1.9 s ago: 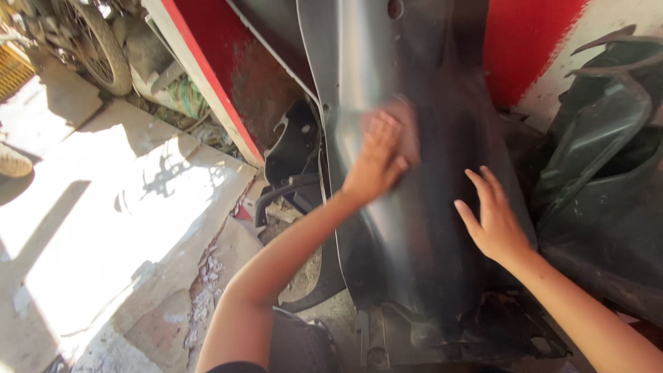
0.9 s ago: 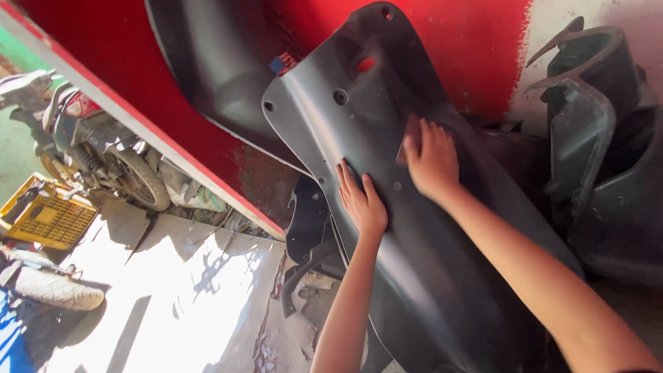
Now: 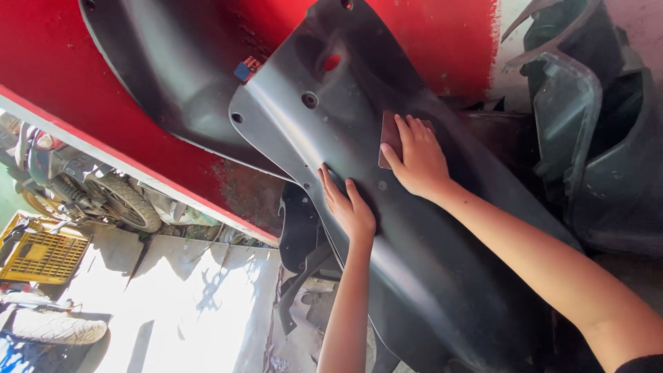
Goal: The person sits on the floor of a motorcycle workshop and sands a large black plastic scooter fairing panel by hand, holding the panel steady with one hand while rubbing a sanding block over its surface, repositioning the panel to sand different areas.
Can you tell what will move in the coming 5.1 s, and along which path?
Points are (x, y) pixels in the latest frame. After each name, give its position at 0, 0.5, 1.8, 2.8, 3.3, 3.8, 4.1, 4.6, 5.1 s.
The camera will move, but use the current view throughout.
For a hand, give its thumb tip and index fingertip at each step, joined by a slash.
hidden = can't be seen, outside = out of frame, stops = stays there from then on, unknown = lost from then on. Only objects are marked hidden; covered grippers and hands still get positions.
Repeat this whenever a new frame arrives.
reddish-brown sandpaper piece: (402, 141) (404, 126) (399, 128) (406, 123) (393, 136) (393, 146) (393, 149) (401, 132) (399, 128)
left hand: (348, 179)/(321, 165) (350, 181)/(322, 167) (346, 185)/(323, 170) (341, 185)/(317, 170) (343, 187)/(320, 172) (341, 185)/(319, 170) (342, 184)/(318, 169) (338, 183)/(316, 168) (335, 185)/(317, 168)
right hand: (388, 138)/(403, 111) (392, 119)/(402, 99) (389, 125)/(397, 104) (391, 120)/(401, 100) (379, 140)/(392, 113) (380, 148)/(391, 114) (370, 158)/(396, 125) (389, 129)/(405, 102) (392, 121)/(403, 106)

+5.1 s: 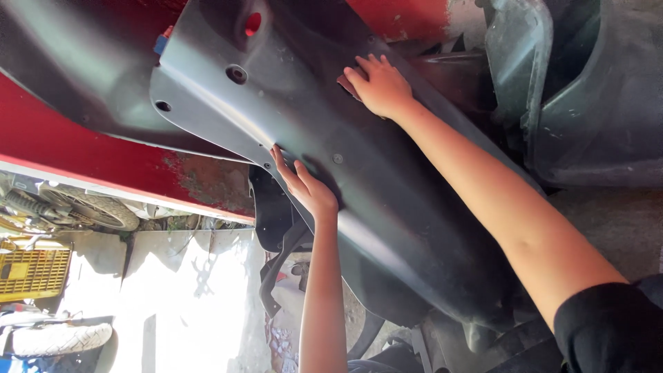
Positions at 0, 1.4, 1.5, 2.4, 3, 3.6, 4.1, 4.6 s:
reddish-brown sandpaper piece: (357, 83) (369, 92) (363, 101) (341, 101) (374, 96) (385, 123) (392, 133) (394, 159)
right hand: (347, 76)/(358, 56) (359, 89)/(366, 61) (354, 92)/(364, 65) (329, 81)/(345, 43) (371, 87)/(382, 65) (380, 119)/(391, 82) (385, 128)/(403, 94) (390, 150)/(401, 111)

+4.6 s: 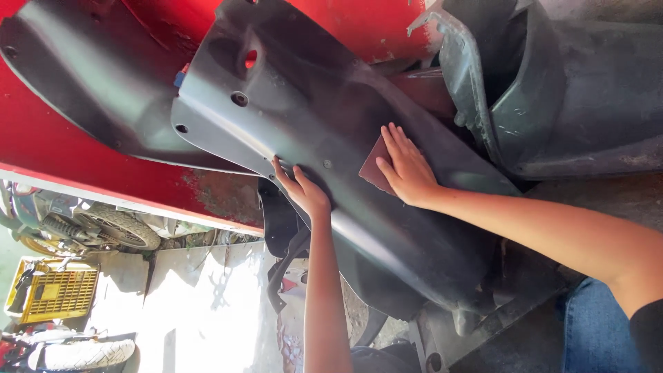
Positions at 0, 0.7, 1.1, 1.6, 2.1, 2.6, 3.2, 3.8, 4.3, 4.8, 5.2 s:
reddish-brown sandpaper piece: (383, 166) (376, 203) (388, 199) (397, 171) (379, 172) (372, 185) (362, 127) (333, 157) (317, 129) (308, 120) (304, 141)
left hand: (294, 168)/(274, 158) (294, 168)/(273, 157) (294, 167)/(272, 156) (297, 165)/(275, 155) (298, 164)/(277, 154) (295, 167)/(276, 156) (291, 171)/(278, 156) (287, 176)/(277, 162) (285, 179)/(275, 167) (282, 183)/(276, 167) (280, 185)/(276, 170)
right hand: (378, 158)/(387, 124) (370, 198)/(375, 161) (386, 189)/(397, 155) (395, 170)/(402, 138) (370, 180)/(388, 139) (361, 191)/(366, 143) (348, 134)/(361, 98) (324, 159)/(328, 114) (309, 141)/(312, 98) (294, 132)/(300, 85) (290, 157)/(281, 112)

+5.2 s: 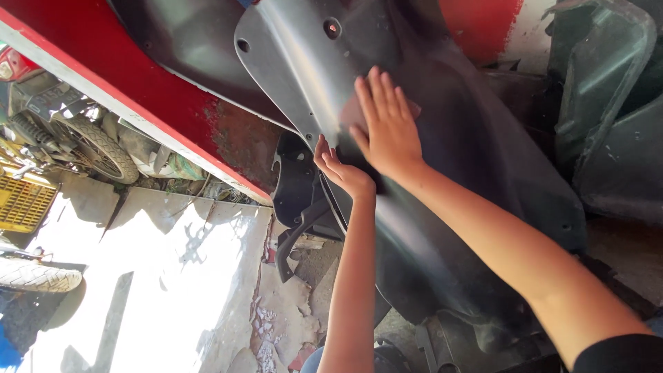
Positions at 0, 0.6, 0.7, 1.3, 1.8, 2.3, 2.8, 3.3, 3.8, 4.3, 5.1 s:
reddish-brown sandpaper piece: (375, 116) (413, 124) (426, 124) (427, 203) (446, 164) (461, 183) (449, 227) (455, 241) (482, 224) (469, 225) (440, 197)
left hand: (322, 156)/(321, 139) (323, 156)/(322, 139) (322, 156)/(321, 138) (343, 141)/(334, 125) (367, 135)/(349, 118) (393, 137)/(397, 113) (393, 135)/(400, 114) (394, 135)/(401, 115) (402, 135)/(404, 116) (397, 132)/(401, 112) (385, 129)/(391, 110)
right hand: (352, 128)/(365, 77) (402, 133)/(421, 89) (415, 125)/(441, 87) (420, 205)/(430, 160) (439, 174)/(460, 137) (450, 193)/(478, 157) (444, 235)/(466, 194) (447, 250)/(459, 204) (472, 241)/(490, 199) (460, 242)/(489, 200) (427, 222)/(438, 173)

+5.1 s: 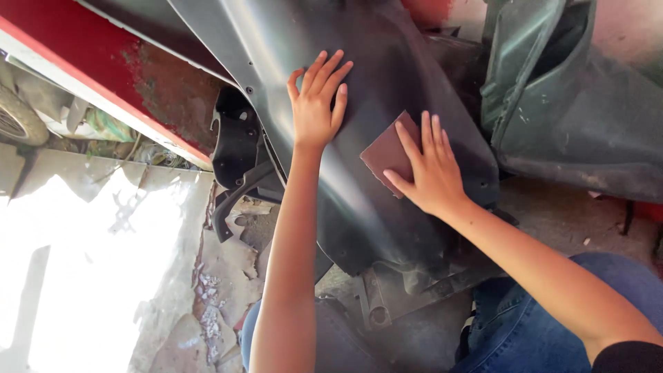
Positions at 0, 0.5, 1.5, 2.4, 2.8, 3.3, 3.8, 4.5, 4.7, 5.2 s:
reddish-brown sandpaper piece: (397, 155) (372, 189) (363, 186) (338, 191) (348, 206) (320, 144) (323, 124) (308, 91) (314, 130) (292, 132)
large black scooter fairing panel: (368, 119) (347, 115) (353, 106) (362, 101) (360, 104) (357, 104) (353, 103) (354, 113) (356, 108) (356, 106)
left hand: (342, 84)/(347, 63) (334, 88)/(336, 69) (265, 126)/(253, 124) (265, 124)/(271, 127) (268, 124)/(275, 129) (268, 126)/(268, 129) (265, 125)/(268, 132) (265, 128)/(269, 133) (265, 127)/(273, 138) (254, 131)/(274, 136)
right hand: (384, 182)/(395, 132) (365, 209)/(373, 156) (353, 215)/(332, 194) (336, 229)/(317, 221) (351, 237)/(323, 226) (334, 200)/(308, 192) (322, 161)/(298, 142) (305, 139)/(282, 117) (317, 182)/(293, 168) (307, 176)/(292, 170)

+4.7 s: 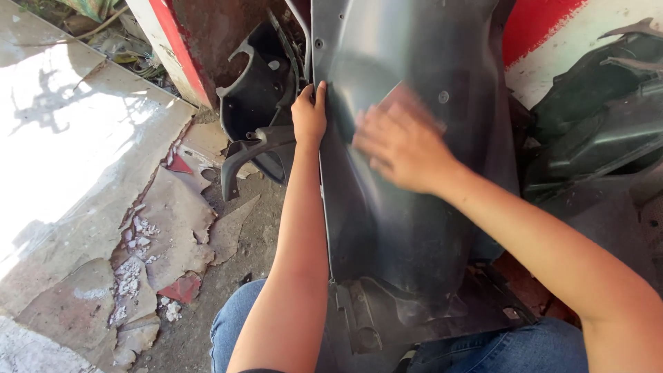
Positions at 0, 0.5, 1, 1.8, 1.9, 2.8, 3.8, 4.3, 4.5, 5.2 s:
reddish-brown sandpaper piece: (404, 116) (377, 104) (403, 14) outside outside (419, 148) outside (428, 48) outside (406, 73)
large black scooter fairing panel: (416, 119) (420, 117) (420, 115) (419, 112) (418, 115) (428, 125) (428, 132) (429, 131) (431, 131) (425, 133)
left hand: (322, 83)/(318, 97) (311, 80)/(320, 97) (310, 81)/(320, 98) (312, 79)/(320, 90) (313, 80)/(319, 92) (325, 86)/(326, 99) (323, 103)/(326, 124) stops
right hand: (372, 164)/(357, 138) (363, 154)/(350, 140) (363, 58)/(359, 37) (381, 27)/outside (370, 55)/(360, 23) (390, 187)/(374, 161) (407, 42)/outside (397, 85)/(386, 50) outside (390, 89)/(392, 43)

